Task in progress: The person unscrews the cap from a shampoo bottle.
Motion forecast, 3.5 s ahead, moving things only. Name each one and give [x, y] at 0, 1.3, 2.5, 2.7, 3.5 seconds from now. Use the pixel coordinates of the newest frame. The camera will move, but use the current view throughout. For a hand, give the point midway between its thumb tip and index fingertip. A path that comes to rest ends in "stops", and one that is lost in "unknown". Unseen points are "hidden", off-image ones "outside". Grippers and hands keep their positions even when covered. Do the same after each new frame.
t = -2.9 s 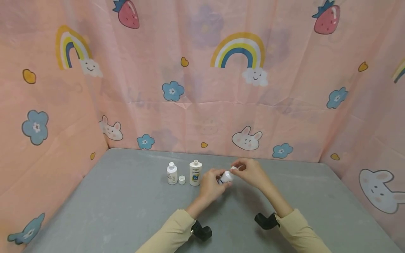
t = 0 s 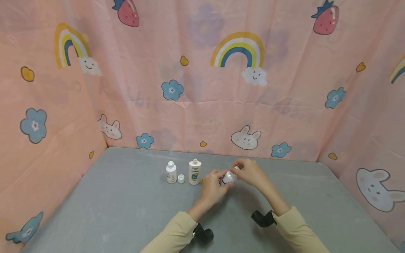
small white screw cap: [236, 170] [237, 169] [237, 178] [238, 181] [238, 184]
right hand: [237, 168] [240, 168] [240, 176] [241, 177] [242, 181]

